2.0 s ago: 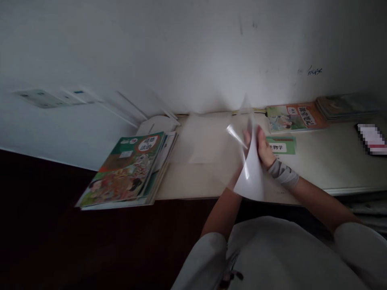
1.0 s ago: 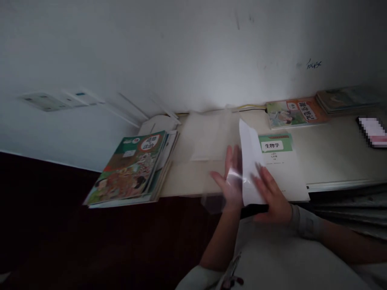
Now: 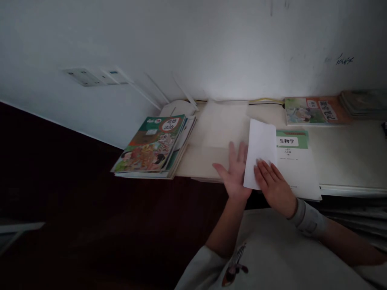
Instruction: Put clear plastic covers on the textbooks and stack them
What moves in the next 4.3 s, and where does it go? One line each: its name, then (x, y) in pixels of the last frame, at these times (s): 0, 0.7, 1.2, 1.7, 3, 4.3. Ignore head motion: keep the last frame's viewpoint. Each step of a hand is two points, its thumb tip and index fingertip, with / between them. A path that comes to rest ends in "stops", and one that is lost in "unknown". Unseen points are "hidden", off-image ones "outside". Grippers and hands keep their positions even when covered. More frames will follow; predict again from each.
green biology textbook with monkeys: (284, 162) (287, 164) (284, 166) (291, 165) (293, 161) (294, 166)
clear plastic book cover: (230, 157) (237, 164) (238, 166) (294, 158) (305, 159) (297, 165)
left hand: (216, 163)/(234, 142) (226, 134)/(240, 122) (239, 123)/(252, 115) (283, 129)/(275, 115) (310, 170)/(307, 154) (265, 147)/(262, 147)
right hand: (262, 183)/(252, 168) (277, 134)/(279, 124) (259, 130)/(260, 125) unknown

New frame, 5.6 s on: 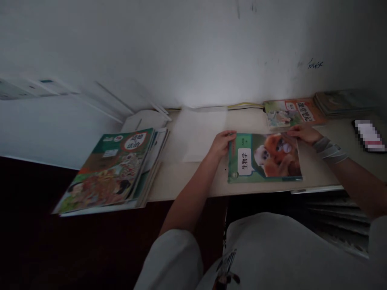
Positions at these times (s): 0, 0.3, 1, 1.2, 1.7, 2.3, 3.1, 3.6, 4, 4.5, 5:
green biology textbook with monkeys: (265, 157) (266, 112) (262, 153) (261, 153) (260, 155) (261, 155) (261, 158) (257, 128) (255, 123) (260, 152) (261, 153)
clear plastic book cover: (265, 155) (266, 110) (262, 159) (261, 159) (260, 160) (261, 161) (260, 162) (257, 125) (255, 116) (262, 175) (262, 176)
left hand: (238, 133)/(235, 132) (215, 119)/(217, 117) (258, 179)/(260, 167) (271, 198)/(270, 186) (269, 195)/(268, 193) (242, 191)/(245, 179) (224, 169)/(231, 167) (230, 107)/(232, 110) (219, 108)/(222, 107) (232, 196)/(236, 195) (235, 184)/(236, 178)
right hand: (286, 131)/(289, 135) (314, 112)/(307, 112) (270, 175)/(264, 161) (265, 175)/(257, 164) (263, 176)/(256, 164) (291, 181)/(282, 170) (304, 166)/(293, 166) (269, 103)/(272, 105) (283, 101)/(280, 103) (299, 191)/(293, 189) (294, 176)/(292, 173)

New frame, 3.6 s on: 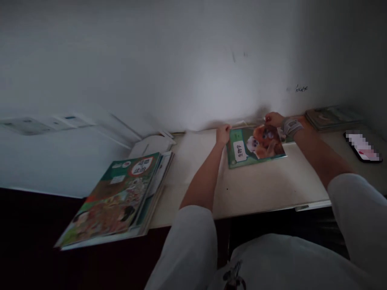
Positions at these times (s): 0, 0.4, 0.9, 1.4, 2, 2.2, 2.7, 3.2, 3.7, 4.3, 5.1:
green biology textbook with monkeys: (256, 145) (253, 140) (260, 169) (262, 171) (261, 172) (261, 170) (261, 170) (266, 181) (260, 160) (260, 159) (265, 184)
clear plastic book cover: (256, 142) (251, 134) (264, 193) (264, 196) (265, 195) (265, 195) (265, 194) (270, 203) (260, 160) (260, 159) (265, 184)
left hand: (230, 128)/(232, 130) (220, 131)/(222, 130) (236, 217)/(240, 215) (237, 203)/(238, 197) (272, 218)/(271, 204) (270, 217)/(271, 203) (234, 218)/(240, 209) (223, 215)/(229, 212) (232, 146)/(233, 148) (255, 151)/(250, 143) (251, 162)/(249, 149)
right hand: (265, 122)/(268, 124) (276, 121)/(274, 123) (302, 206)/(296, 205) (296, 190)/(294, 188) (276, 213)/(272, 201) (268, 227)/(269, 203) (301, 209)/(297, 195) (317, 200)/(310, 200) unknown

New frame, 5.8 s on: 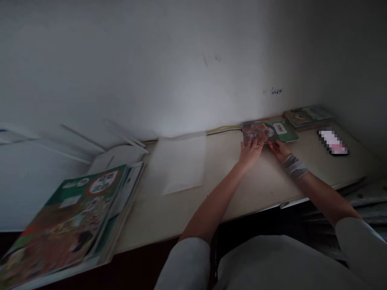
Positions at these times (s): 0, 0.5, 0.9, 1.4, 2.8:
left hand: (262, 152)/(263, 141) (258, 147)/(261, 141) (264, 133)/(262, 128) (260, 135)/(257, 130) (201, 177)/(191, 171)
right hand: (274, 137)/(274, 139) (276, 133)/(277, 141) (265, 130)/(265, 127) (272, 131)/(274, 126) (223, 195)/(220, 180)

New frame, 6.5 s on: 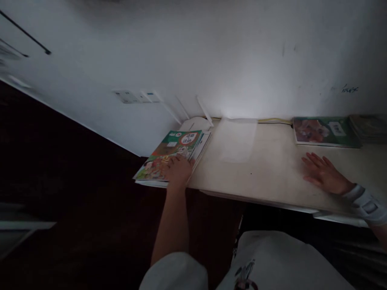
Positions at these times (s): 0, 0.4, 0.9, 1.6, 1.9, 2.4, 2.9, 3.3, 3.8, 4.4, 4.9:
clear plastic book cover: (266, 176) (266, 176) (266, 176) (266, 176) (266, 176) (266, 176) (266, 176) (266, 176) (266, 176) (310, 187) (314, 185)
green and orange illustrated textbook: (169, 155) (166, 156) (253, 155) (290, 160) (296, 164) (309, 166) (284, 169) (271, 167) (278, 171) stops
left hand: (192, 161)/(179, 155) (176, 162)/(176, 163) (244, 151)/(235, 161) (295, 160)/(287, 168) (290, 163)/(292, 172) (295, 167)/(286, 179) (243, 169)/(243, 165) (242, 168)/(243, 165) (303, 194)/(305, 173) (294, 189)/(297, 174) (303, 188)/(304, 176)
right hand: (305, 176)/(303, 160) (310, 187)/(304, 169) (287, 201)/(288, 169) (300, 192)/(301, 165) (308, 189)/(308, 165) (325, 172)/(317, 154) (326, 164)/(325, 170) (295, 152)/(289, 160) (310, 168)/(311, 161) (317, 207)/(318, 190) (319, 191)/(332, 181)

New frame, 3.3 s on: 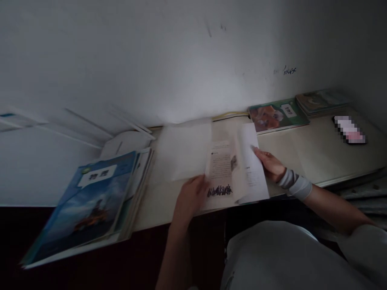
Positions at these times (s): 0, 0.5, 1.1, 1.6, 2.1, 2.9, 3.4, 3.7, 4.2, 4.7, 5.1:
clear plastic book cover: (223, 187) (223, 187) (285, 171) (291, 170) (293, 173) (290, 165) (291, 165) (294, 166) (298, 169) (299, 170) (299, 172)
green and orange illustrated textbook: (236, 169) (244, 172) (242, 172) (244, 173) (244, 174) (242, 175) (244, 173) (248, 173) stops
left hand: (204, 182)/(205, 177) (272, 188)/(269, 164) (264, 183)/(264, 167) (271, 180)/(270, 166) (269, 182)/(270, 172) (269, 172)/(274, 163) (271, 172)/(277, 162) (279, 163)/(281, 152) (290, 200)/(290, 175) (291, 194)/(287, 171) (290, 192)/(288, 172)
right hand: (253, 150)/(251, 159) (274, 158)/(273, 150) (287, 192)/(285, 176) (286, 177)/(294, 163) (289, 171)/(292, 163) (293, 162)/(289, 162) (292, 162)/(288, 161) (291, 172)/(288, 166) (291, 193)/(292, 174) (297, 197)/(296, 181) (297, 191)/(295, 178)

